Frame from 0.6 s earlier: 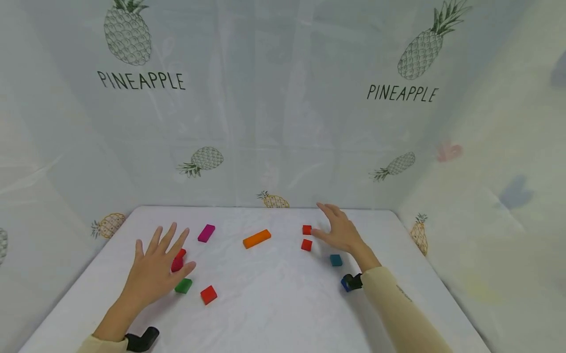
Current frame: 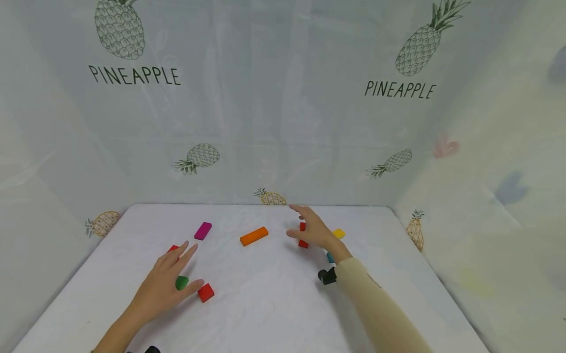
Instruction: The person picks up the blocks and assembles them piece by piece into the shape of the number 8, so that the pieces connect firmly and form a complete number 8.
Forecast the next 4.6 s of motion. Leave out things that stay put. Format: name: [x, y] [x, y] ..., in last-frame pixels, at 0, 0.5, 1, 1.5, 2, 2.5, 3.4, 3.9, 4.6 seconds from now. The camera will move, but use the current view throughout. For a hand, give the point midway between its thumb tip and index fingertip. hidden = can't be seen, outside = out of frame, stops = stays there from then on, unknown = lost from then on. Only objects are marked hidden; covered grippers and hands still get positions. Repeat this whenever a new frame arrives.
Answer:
long orange block: [254, 235] [254, 235] [254, 235] [254, 235] [254, 236] [255, 236] [259, 237] [269, 238] [280, 252]
left hand: [198, 267] [204, 282] [207, 291] [206, 299] stops
right hand: [289, 220] [272, 227] [265, 230] [260, 234] [261, 236] [260, 239] [265, 239] [277, 242] [289, 257]

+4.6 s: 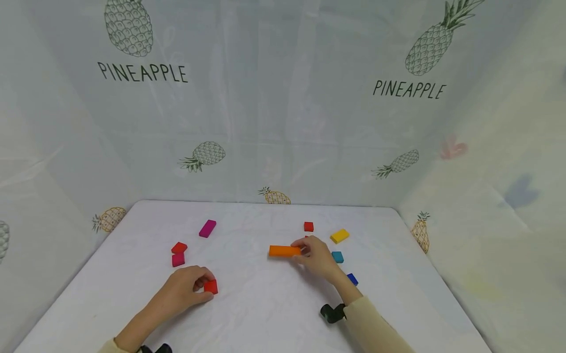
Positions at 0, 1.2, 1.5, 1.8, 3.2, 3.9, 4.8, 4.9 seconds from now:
long orange block: [285, 251] [280, 265] stops
small red square block: [210, 286] [211, 286] [211, 287] [211, 286] [230, 262] [250, 252] [258, 254] [258, 254]
left hand: [211, 296] [211, 296] [211, 296] [211, 296] [231, 270] [254, 257] [262, 259] [262, 259]
right hand: [293, 256] [287, 270] stops

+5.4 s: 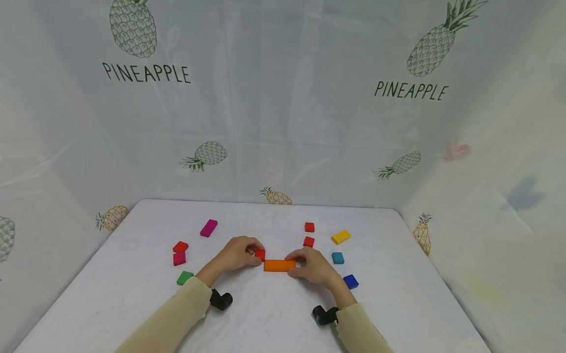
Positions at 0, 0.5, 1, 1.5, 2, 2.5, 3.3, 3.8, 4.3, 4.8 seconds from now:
small red square block: [180, 246] [180, 246] [180, 246] [180, 246] [180, 246] [180, 246] [180, 246] [181, 247] [188, 243] [205, 246]
left hand: [263, 260] [263, 261] [263, 260] [263, 260] [257, 253] [219, 244] [181, 247] [177, 250] [187, 247] [204, 252]

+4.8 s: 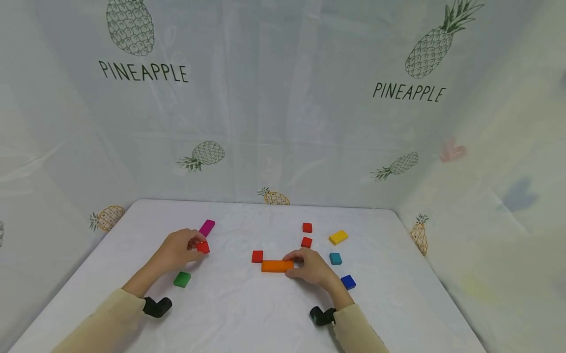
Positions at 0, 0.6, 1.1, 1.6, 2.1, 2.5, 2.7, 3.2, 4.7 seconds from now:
small red square block: [203, 247] [221, 258] [236, 264] [247, 271] [254, 275] stops
left hand: [202, 253] [221, 264] [236, 270] [248, 275] [255, 279] stops

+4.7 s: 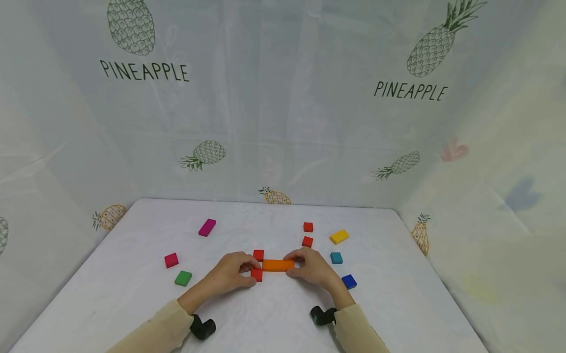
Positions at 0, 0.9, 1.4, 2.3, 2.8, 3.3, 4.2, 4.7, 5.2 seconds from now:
small red square block: [308, 241] [308, 241] [308, 241] [308, 241] [308, 241] [307, 241] [304, 247] [300, 252] [298, 255]

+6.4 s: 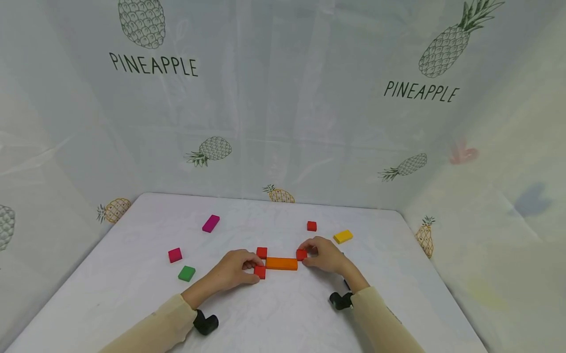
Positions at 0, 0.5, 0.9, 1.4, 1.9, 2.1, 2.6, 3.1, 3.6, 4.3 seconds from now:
right hand: [302, 260] [302, 260] [302, 260] [302, 260] [302, 260] [302, 260] [302, 260] [302, 260] [305, 249] [313, 227]

